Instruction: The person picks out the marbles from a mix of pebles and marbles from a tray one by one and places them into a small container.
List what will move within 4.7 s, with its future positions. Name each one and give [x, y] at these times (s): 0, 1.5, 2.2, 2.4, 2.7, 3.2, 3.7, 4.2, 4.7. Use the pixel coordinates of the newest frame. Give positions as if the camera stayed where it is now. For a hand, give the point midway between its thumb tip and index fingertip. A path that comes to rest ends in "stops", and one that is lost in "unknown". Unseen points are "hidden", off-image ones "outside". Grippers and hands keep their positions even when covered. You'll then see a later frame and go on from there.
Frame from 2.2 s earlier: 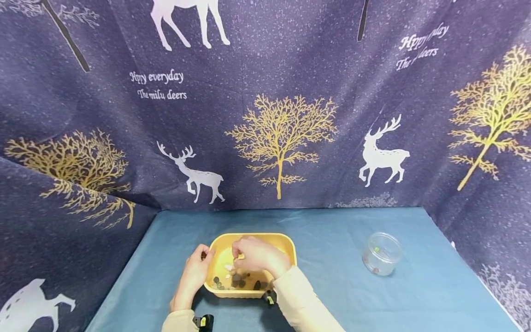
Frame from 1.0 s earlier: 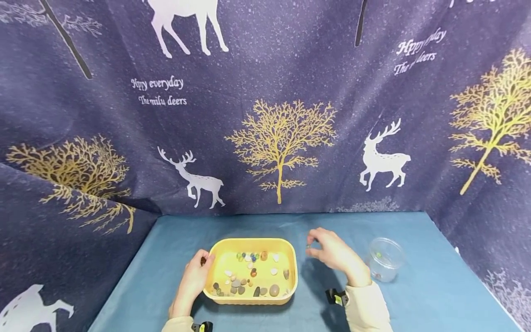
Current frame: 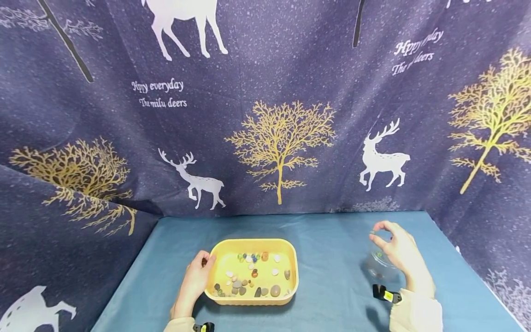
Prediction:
dark teal glass marble: [373, 232] [382, 248] hidden hidden hidden hidden hidden hidden hidden
right hand: [372, 234] [381, 250] [358, 233] [334, 232] [301, 235] [270, 243] [245, 253] [243, 261] [240, 259]

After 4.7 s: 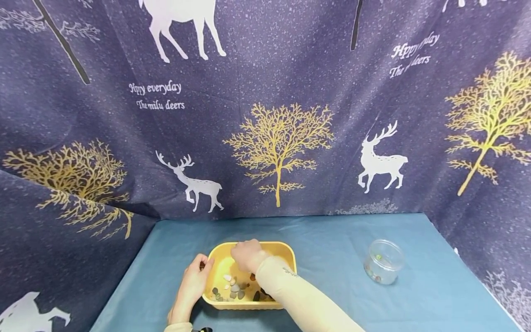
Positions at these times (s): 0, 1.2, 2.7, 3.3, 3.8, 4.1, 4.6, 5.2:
yellow-green glass marble: hidden hidden hidden [257, 243] [298, 236] [327, 233] [372, 234] [388, 244]
right hand: [239, 263] [223, 267] [236, 261] [256, 247] [296, 240] [326, 236] [373, 237] [390, 248]

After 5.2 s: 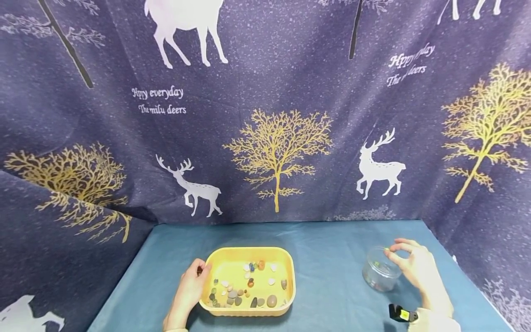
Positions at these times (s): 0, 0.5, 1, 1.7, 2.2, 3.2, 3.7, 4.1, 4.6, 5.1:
yellow-green glass marble: [387, 250] [384, 258] [383, 261] hidden hidden hidden hidden hidden hidden hidden
right hand: [388, 254] [385, 261] [384, 262] [387, 243] [333, 242] [258, 254] [253, 262] [247, 263] stops

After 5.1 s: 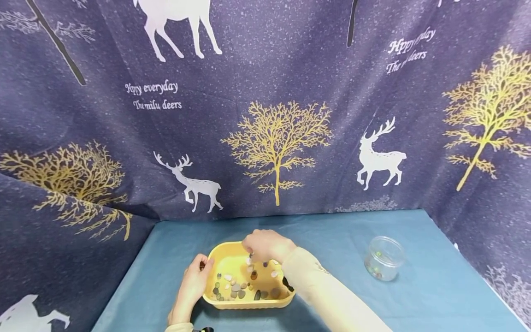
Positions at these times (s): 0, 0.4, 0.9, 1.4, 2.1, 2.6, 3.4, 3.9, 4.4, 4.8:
dark blue glass marble: hidden [266, 244] [302, 238] [341, 229] [382, 237] [383, 248] [383, 252] hidden hidden hidden
right hand: [251, 260] [264, 247] [300, 241] [340, 233] [382, 239] [383, 250] [382, 252] [385, 246] [356, 229] [314, 243]

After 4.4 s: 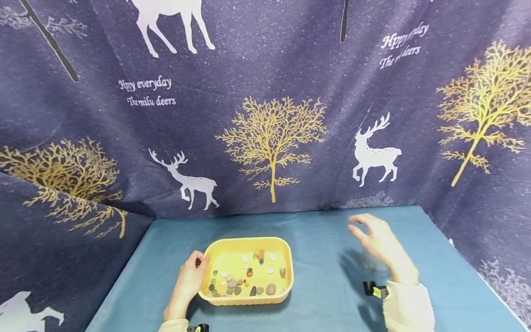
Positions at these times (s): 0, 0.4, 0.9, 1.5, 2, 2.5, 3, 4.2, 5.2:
blue glass marble: [261, 261] [261, 261] [261, 261] [261, 261] [261, 258] [262, 255] [276, 244] [327, 228] [375, 229]
right hand: [350, 225] [309, 239] [279, 248] [264, 256] [260, 264] [261, 261] [274, 248] [327, 231] [374, 231]

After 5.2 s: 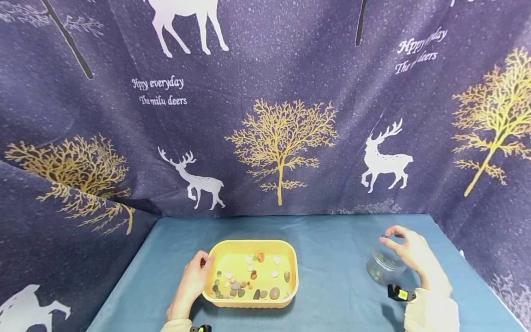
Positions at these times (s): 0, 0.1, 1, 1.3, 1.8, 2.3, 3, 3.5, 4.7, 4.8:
blue glass marble: [383, 236] [384, 239] [383, 252] hidden hidden hidden hidden hidden hidden hidden
right hand: [383, 239] [383, 242] [382, 255] [384, 247] [359, 235] [298, 240] [264, 251] [258, 256] stops

